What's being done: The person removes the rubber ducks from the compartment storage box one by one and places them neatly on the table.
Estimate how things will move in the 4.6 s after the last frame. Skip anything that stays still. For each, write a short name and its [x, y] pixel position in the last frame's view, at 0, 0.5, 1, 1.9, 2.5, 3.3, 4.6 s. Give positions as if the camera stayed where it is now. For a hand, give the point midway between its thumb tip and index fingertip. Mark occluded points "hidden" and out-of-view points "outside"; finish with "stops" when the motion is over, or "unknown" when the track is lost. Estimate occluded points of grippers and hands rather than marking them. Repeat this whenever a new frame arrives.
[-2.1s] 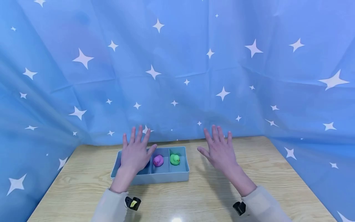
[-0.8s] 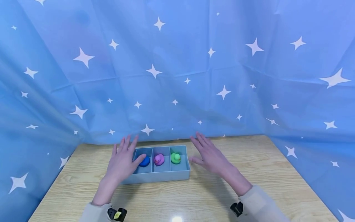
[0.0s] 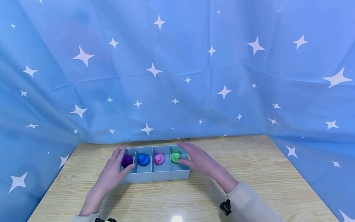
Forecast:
green rubber duck: [175, 158] [175, 158] [175, 158] [175, 158] [175, 158] [175, 162] [182, 152]
right hand: [182, 153] [178, 152] [177, 152] [179, 155] [179, 156] [178, 160] [185, 152]

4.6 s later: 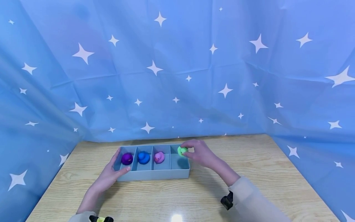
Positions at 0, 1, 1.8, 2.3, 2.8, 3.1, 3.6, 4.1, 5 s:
green rubber duck: [182, 151] [196, 151] [201, 154] [199, 157] stops
right hand: [186, 152] [200, 152] [205, 154] [203, 157] [202, 160] [202, 160] [202, 157] [195, 149] [173, 153]

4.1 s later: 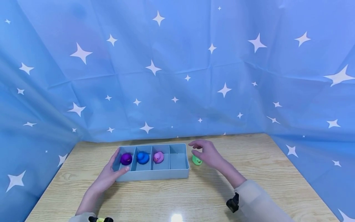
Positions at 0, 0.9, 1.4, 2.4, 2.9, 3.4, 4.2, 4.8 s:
right hand: [195, 149] [172, 153] [170, 155] [168, 154] [168, 155] [168, 155] [165, 155] [160, 153]

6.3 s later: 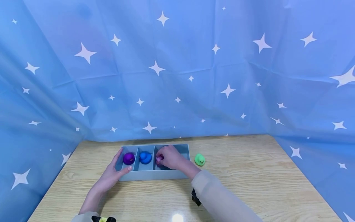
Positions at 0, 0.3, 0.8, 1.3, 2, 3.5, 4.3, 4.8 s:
pink rubber duck: [159, 159] [160, 159] [169, 151] [191, 148] [207, 152] [214, 161] stops
right hand: [161, 161] [161, 159] [172, 150] [194, 147] [210, 153] [218, 161] [219, 160] [216, 155]

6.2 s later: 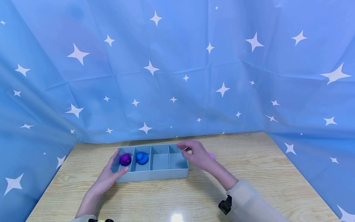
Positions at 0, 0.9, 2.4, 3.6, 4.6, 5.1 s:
right hand: [184, 150] [173, 146] [148, 153] [141, 154] [141, 159] [141, 161]

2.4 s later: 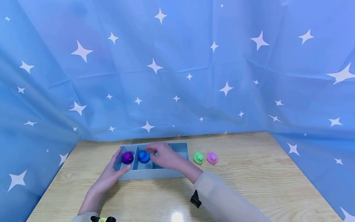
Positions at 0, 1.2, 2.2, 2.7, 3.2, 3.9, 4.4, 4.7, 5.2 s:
right hand: [151, 152] [144, 153] [144, 157] [144, 159] [144, 160] [143, 160] [143, 160] [144, 157] [149, 153]

